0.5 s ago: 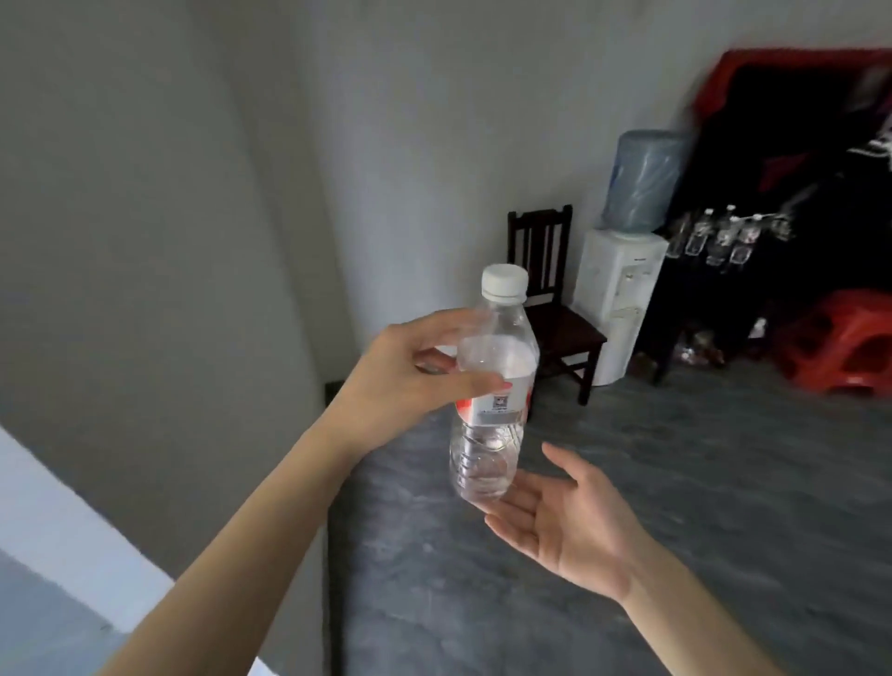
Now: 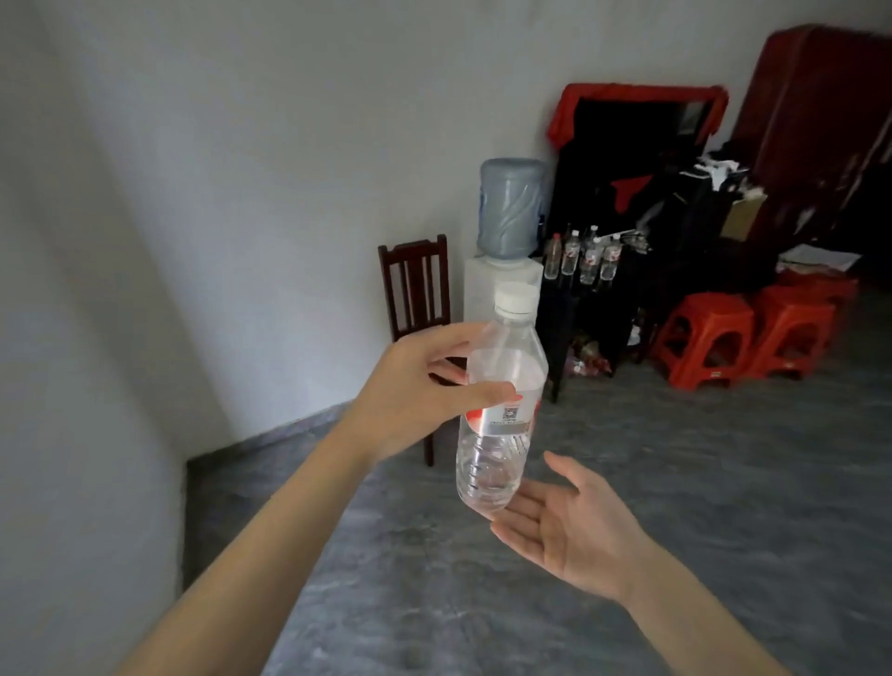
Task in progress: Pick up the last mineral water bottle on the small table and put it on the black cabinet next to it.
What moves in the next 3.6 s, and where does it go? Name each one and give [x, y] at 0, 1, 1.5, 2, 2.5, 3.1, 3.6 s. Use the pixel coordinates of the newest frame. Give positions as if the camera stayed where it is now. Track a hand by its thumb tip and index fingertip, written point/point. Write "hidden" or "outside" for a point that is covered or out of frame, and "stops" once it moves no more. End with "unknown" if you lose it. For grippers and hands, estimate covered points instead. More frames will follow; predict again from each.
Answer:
clear water bottle with white cap and red-white label: [500, 401] [565, 239] [595, 214] [607, 202] [593, 207] [579, 235] [578, 252]
left hand: [509, 394]/[503, 329] [574, 232]/[572, 213] [602, 208]/[598, 194] [611, 196]/[605, 189] [595, 207]/[592, 195] [583, 235]/[577, 230] [582, 253]/[575, 249]
right hand: [537, 457]/[486, 485] [573, 302]/[550, 306] [602, 269]/[584, 272] [613, 249]/[597, 253] [600, 242]/[591, 243] [585, 264]/[578, 271] [583, 276]/[577, 283]

